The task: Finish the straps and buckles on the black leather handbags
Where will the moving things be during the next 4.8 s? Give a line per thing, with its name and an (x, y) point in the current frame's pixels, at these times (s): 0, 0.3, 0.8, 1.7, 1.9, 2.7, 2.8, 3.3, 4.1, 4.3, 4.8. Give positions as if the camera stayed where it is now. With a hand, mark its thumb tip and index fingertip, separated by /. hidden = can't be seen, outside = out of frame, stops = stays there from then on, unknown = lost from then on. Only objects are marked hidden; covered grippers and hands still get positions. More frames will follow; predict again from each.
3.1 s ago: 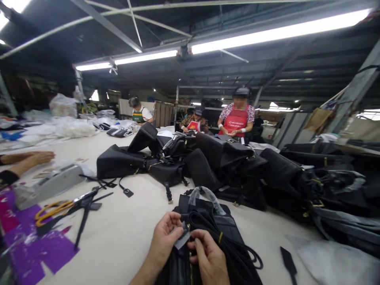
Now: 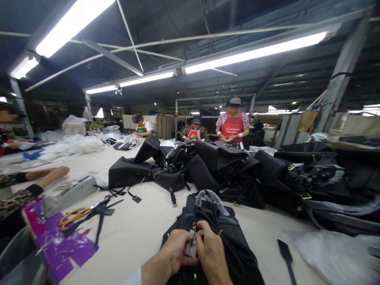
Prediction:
small white protective wrapping sheet: (191, 245) (193, 244) (196, 239) (195, 238) (196, 239) (193, 238) (193, 239) (195, 239) (195, 238) (197, 238) (196, 233)
left hand: (196, 238)/(194, 239) (197, 235)/(197, 237) (198, 226)/(200, 233) (200, 222)/(201, 230) (199, 221)/(200, 230) (201, 227)/(201, 233) (203, 229)/(200, 232) (200, 230)/(200, 233) (200, 232)/(197, 231) (200, 233)/(198, 233) (197, 224)/(198, 230)
right hand: (202, 235)/(195, 230) (204, 234)/(198, 227) (205, 230)/(200, 230) (208, 238)/(200, 235) (203, 244)/(197, 231) (210, 236)/(205, 235) (210, 235)/(205, 236) (206, 231)/(201, 227) (204, 231)/(202, 226) (205, 229)/(202, 227) (207, 229)/(204, 230)

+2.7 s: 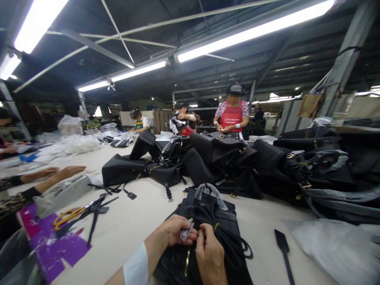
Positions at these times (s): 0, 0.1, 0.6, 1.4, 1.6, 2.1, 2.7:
right hand: (202, 230)/(197, 229) (202, 229)/(198, 230) (198, 226)/(194, 221) (196, 225)/(195, 220) (198, 223)/(195, 221) (199, 223)/(196, 225) (196, 232)/(186, 232)

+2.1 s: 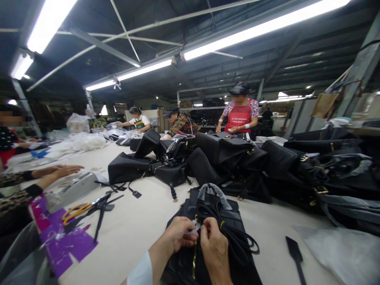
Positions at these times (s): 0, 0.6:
right hand: (205, 226)/(202, 227) (202, 234)/(191, 233)

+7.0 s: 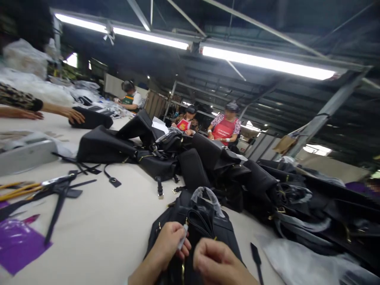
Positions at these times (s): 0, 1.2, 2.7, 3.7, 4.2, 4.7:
left hand: (191, 227)/(187, 237) (183, 230)/(181, 217) (189, 227)/(186, 231) (192, 225)/(185, 233) (184, 230)/(184, 230) (183, 227)/(183, 235)
right hand: (194, 258)/(199, 270) (191, 225)/(193, 233) (190, 236)/(193, 246) (188, 226)/(196, 242) (188, 230)/(194, 238) (187, 231)/(187, 238)

